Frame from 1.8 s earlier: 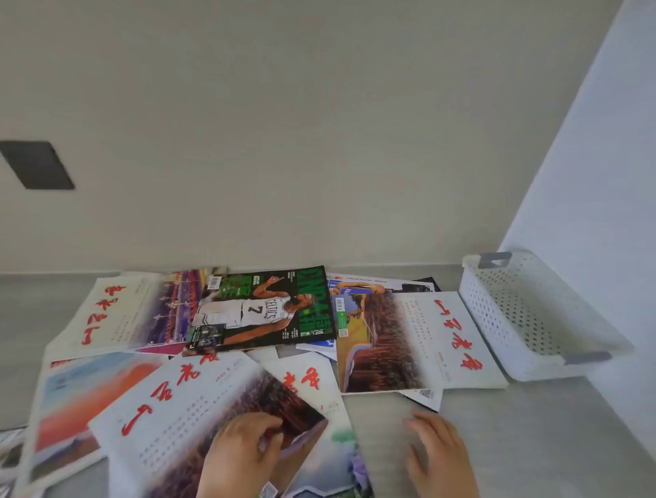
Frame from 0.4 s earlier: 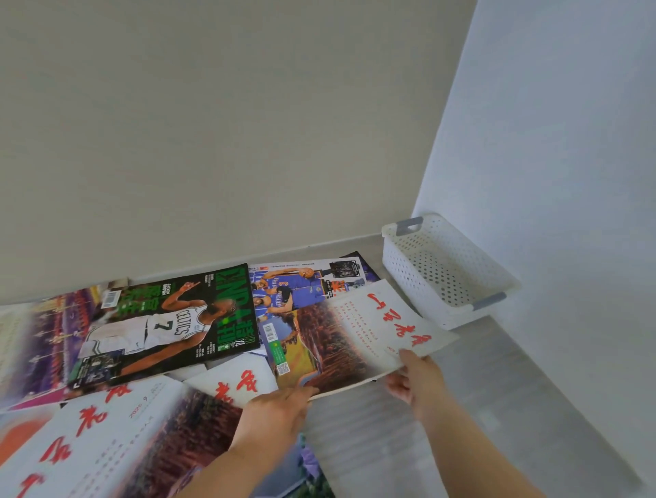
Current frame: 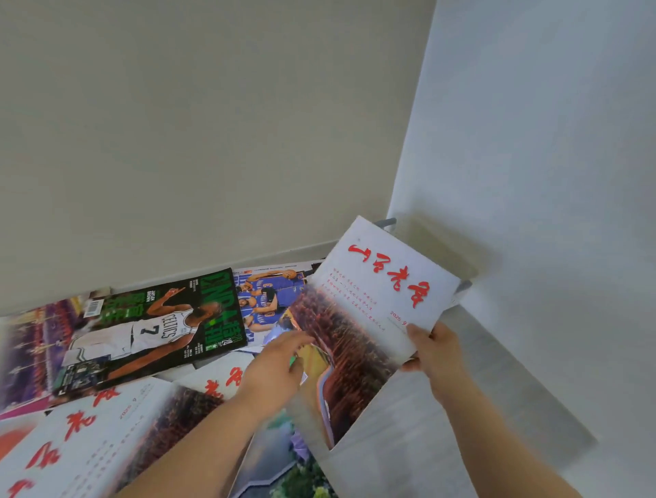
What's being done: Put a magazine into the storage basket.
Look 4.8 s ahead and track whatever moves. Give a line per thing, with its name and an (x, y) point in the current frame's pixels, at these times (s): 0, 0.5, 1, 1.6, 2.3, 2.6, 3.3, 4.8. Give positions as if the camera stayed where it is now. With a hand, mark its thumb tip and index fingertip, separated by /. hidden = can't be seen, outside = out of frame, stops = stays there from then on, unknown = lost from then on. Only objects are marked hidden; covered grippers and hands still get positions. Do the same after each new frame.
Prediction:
white magazine with red calligraphy and autumn forest cover: (354, 323) (433, 224) (451, 198) (445, 228) (456, 225) stops
green and black Celtics NBA magazine: (152, 331) (152, 331) (152, 331) (152, 331) (152, 331) (152, 331) (152, 331) (228, 346)
left hand: (299, 349)/(310, 324) (371, 212)/(366, 204) (409, 182)/(403, 180) (422, 211)/(406, 197) (443, 211)/(425, 198) (427, 209)/(419, 203) (229, 384)/(228, 369) (235, 331)/(238, 311)
right hand: (408, 326)/(405, 318) (490, 214)/(491, 203) (495, 205)/(491, 197) (484, 237)/(477, 232) (489, 267)/(482, 263) (479, 253)/(471, 244) (334, 327)/(329, 310) (272, 324)/(268, 317)

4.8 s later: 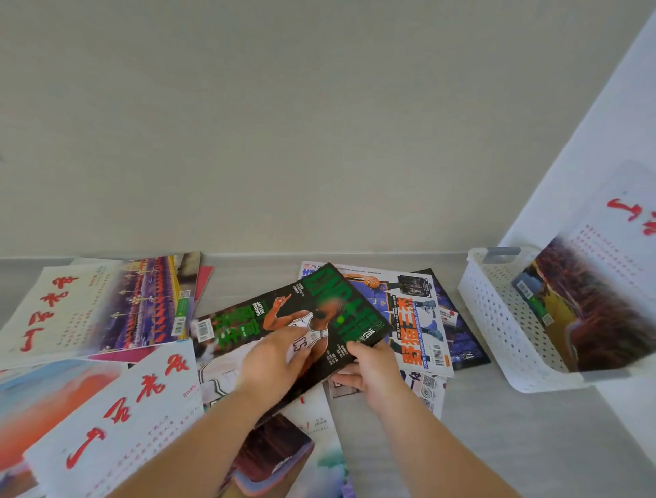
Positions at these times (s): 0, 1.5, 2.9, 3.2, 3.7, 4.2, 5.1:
green and black Celtics NBA magazine: (292, 337) (629, 260) (618, 276) (624, 272) stops
white and blue Knicks NBA magazine: (400, 313) (400, 313) (400, 313) (400, 313) (400, 313) (364, 314) (362, 284)
left hand: (306, 344)/(312, 320) (544, 225)/(539, 223) (573, 251)/(561, 221) (483, 276)/(486, 267) (318, 344)/(306, 321) (294, 319)/(278, 320) (304, 271)/(297, 265)
right hand: (346, 347)/(343, 339) outside (652, 344)/(646, 369) (638, 346)/(628, 344) (446, 347)/(438, 332) (394, 364)/(406, 331) (402, 339)/(421, 295)

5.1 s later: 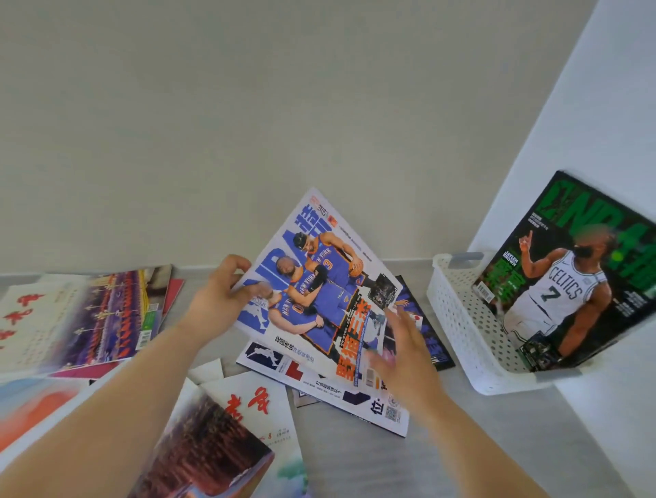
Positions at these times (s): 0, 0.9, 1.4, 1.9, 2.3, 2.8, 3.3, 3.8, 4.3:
white and blue Knicks NBA magazine: (320, 293) (480, 239) (564, 264) (541, 281) (559, 280) stops
NBA magazine with white number 3 cover and Clippers cover: (328, 388) (328, 388) (328, 388) (328, 388) (328, 388) (328, 388) (328, 388) (334, 346) (354, 341)
left hand: (262, 281)/(253, 275) (411, 156)/(410, 149) (537, 162)/(541, 155) (517, 205)/(517, 184) (579, 274)/(548, 227) (576, 286)/(557, 251) (333, 343)/(337, 331) (262, 345)/(246, 340) (288, 288)/(299, 312)
right hand: (362, 346)/(382, 302) (547, 258)/(544, 251) (601, 299)/(601, 288) (578, 316)/(569, 317) (585, 328)/(579, 350) (576, 326)/(575, 338) (430, 358)/(424, 348) (344, 404)/(364, 357) (350, 353)/(342, 323)

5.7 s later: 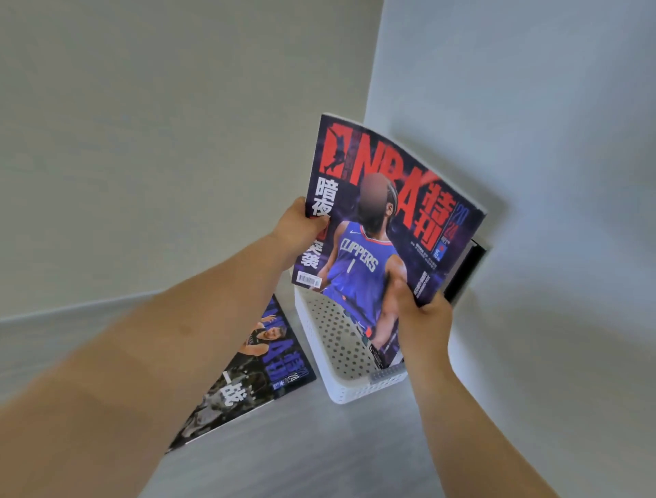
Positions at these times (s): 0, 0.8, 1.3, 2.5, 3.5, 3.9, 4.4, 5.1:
NBA magazine with white number 3 cover and Clippers cover: (377, 244) (381, 272) (398, 275) (416, 267) stops
black NBA magazine with blue title: (251, 375) (251, 375) (251, 375) (251, 375) (212, 386) (209, 385) (209, 400) (193, 386)
left hand: (323, 218)/(327, 209) (333, 262)/(338, 250) (355, 260)/(363, 248) (133, 378)/(131, 357) (150, 358)/(131, 344) (136, 360)/(134, 348) (135, 395)/(127, 373) (105, 390)/(97, 379)
right hand: (396, 269)/(392, 273) (398, 321)/(398, 325) (395, 347)/(429, 334) (232, 414)/(243, 369) (238, 427)/(242, 398) (234, 432)/(238, 405) (261, 388)/(268, 377) (224, 364)/(225, 346)

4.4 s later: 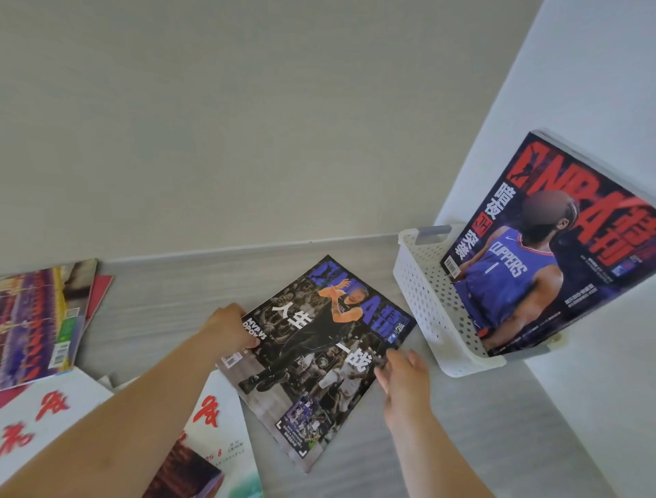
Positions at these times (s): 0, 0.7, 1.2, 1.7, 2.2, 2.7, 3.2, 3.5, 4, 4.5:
black NBA magazine with blue title: (313, 354) (299, 340) (398, 203) (518, 187) (485, 242) (477, 244) (496, 247) (494, 238) (506, 243) (506, 243)
white magazine with red calligraphy and autumn forest cover: (62, 421) (62, 421) (62, 421) (62, 421) (62, 421) (62, 421) (62, 421) (62, 421) (62, 421) outside
left hand: (257, 342)/(245, 321) (240, 334)/(233, 324) (293, 237)/(299, 207) (442, 197)/(446, 185) (444, 224)/(447, 219) (476, 246)/(443, 212) (553, 300)/(500, 245) (556, 295)/(506, 254) (354, 329)/(363, 319) outside
right hand: (380, 352)/(388, 342) (350, 325)/(350, 308) (472, 247)/(481, 237) (628, 252)/outside (564, 289)/(566, 295) (569, 278)/(578, 305) (541, 322)/(547, 336) (550, 314)/(549, 326) (450, 350)/(445, 339) (171, 471)/(190, 420)

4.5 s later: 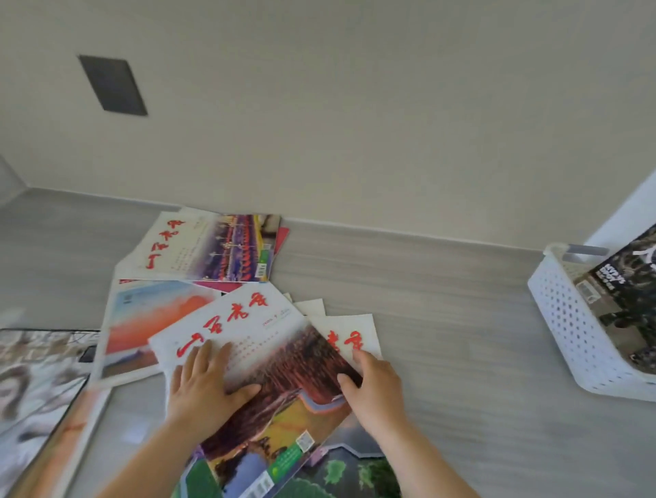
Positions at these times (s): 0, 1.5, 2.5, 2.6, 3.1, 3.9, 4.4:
white magazine with red calligraphy and autumn forest cover: (261, 385) (591, 274) outside outside outside outside outside
left hand: (260, 375)/(226, 332) (489, 259)/(491, 233) (640, 234)/(645, 220) (627, 240)/(627, 226) outside/(622, 230) outside (517, 335)/(537, 340)
right hand: (338, 367)/(349, 340) (638, 344)/(652, 352) outside outside outside outside (632, 375)/(629, 374)

